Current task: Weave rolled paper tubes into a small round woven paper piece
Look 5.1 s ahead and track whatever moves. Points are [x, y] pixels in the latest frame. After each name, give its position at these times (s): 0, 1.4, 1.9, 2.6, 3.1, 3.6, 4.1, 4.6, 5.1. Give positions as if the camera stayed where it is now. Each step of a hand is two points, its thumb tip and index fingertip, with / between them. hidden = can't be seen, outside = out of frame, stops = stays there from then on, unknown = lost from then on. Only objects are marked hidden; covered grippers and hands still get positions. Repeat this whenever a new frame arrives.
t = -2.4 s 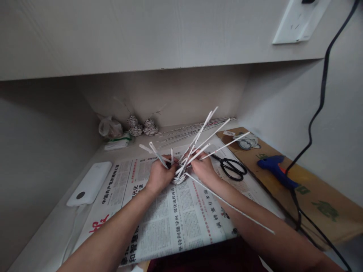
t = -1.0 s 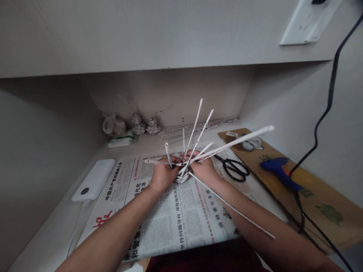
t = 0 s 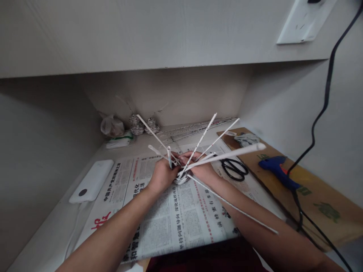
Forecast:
left hand: [179, 165]/[180, 160] [178, 166]/[179, 167] [179, 164]/[180, 165] [177, 163]/[177, 166] [179, 163]/[178, 166] [180, 164]/[179, 167] [179, 164]/[178, 163] [177, 165]/[178, 167] [180, 163]/[178, 166]
right hand: [181, 158]/[180, 159] [186, 161]/[188, 162] unknown

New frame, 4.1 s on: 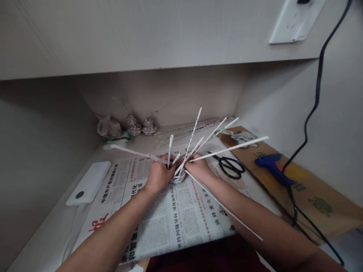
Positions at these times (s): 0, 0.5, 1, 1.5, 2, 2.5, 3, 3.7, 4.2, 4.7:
right hand: [180, 161]/[181, 160] [179, 161]/[180, 161] [180, 163]/[178, 162] [181, 162]/[180, 160] [180, 155]/[183, 158] [180, 160]/[178, 159] [181, 159]/[180, 158] [182, 158]/[180, 157] [182, 161]/[178, 158] [179, 175]/[173, 162]

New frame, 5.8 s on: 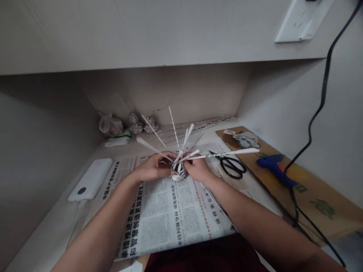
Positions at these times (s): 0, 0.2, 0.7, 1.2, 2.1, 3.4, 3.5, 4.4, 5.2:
left hand: [176, 172]/[179, 161] [174, 170]/[178, 163] [174, 160]/[173, 159] [174, 156]/[172, 161] [174, 164]/[180, 152] [174, 158]/[175, 159] [174, 159]/[175, 160] [174, 158]/[177, 160] [174, 162]/[177, 163]
right hand: [183, 161]/[179, 162] [183, 162]/[179, 163] [183, 159]/[178, 161] [184, 158]/[180, 157] [186, 155]/[182, 156] [180, 160]/[177, 160] [180, 160]/[178, 161] [181, 156]/[185, 157] [181, 159]/[182, 156]

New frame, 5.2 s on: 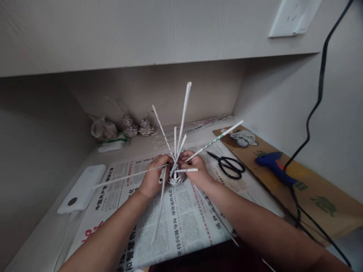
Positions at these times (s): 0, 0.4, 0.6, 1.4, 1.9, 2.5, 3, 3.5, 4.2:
left hand: [170, 165]/[174, 167] [171, 166]/[175, 167] [172, 166]/[175, 167] [170, 163]/[170, 164] [171, 163]/[173, 164] [172, 164]/[172, 164] [175, 166]/[179, 168] [174, 169]/[181, 170] [173, 163]/[172, 164]
right hand: [177, 162]/[178, 158] [178, 163]/[179, 161] [178, 166]/[179, 162] [179, 161]/[182, 162] [180, 154]/[184, 163] [178, 161]/[175, 158] [179, 163]/[178, 161] [179, 163]/[179, 162] [177, 165]/[177, 161]

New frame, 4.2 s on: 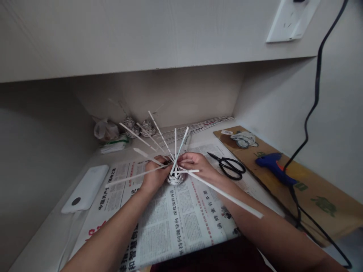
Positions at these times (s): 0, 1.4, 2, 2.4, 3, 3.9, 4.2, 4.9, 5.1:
right hand: [178, 165]/[178, 162] [177, 160]/[178, 163] [178, 162]/[180, 162] [180, 163]/[178, 163] [181, 162]/[180, 162] [179, 162]/[178, 161] [180, 164]/[179, 163] [181, 162]/[181, 164] [183, 158]/[182, 160]

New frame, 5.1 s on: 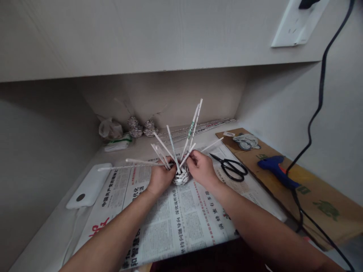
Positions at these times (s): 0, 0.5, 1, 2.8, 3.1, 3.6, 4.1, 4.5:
left hand: [177, 164]/[181, 163] [182, 169]/[185, 171] [185, 171]/[186, 172] [183, 170]/[183, 171] stops
right hand: [186, 158]/[185, 160] [183, 157]/[185, 162] [185, 158]/[187, 159] [178, 164]/[181, 163] [179, 163]/[178, 162] [184, 160]/[186, 164] [182, 164]/[184, 165] [182, 163]/[185, 165]

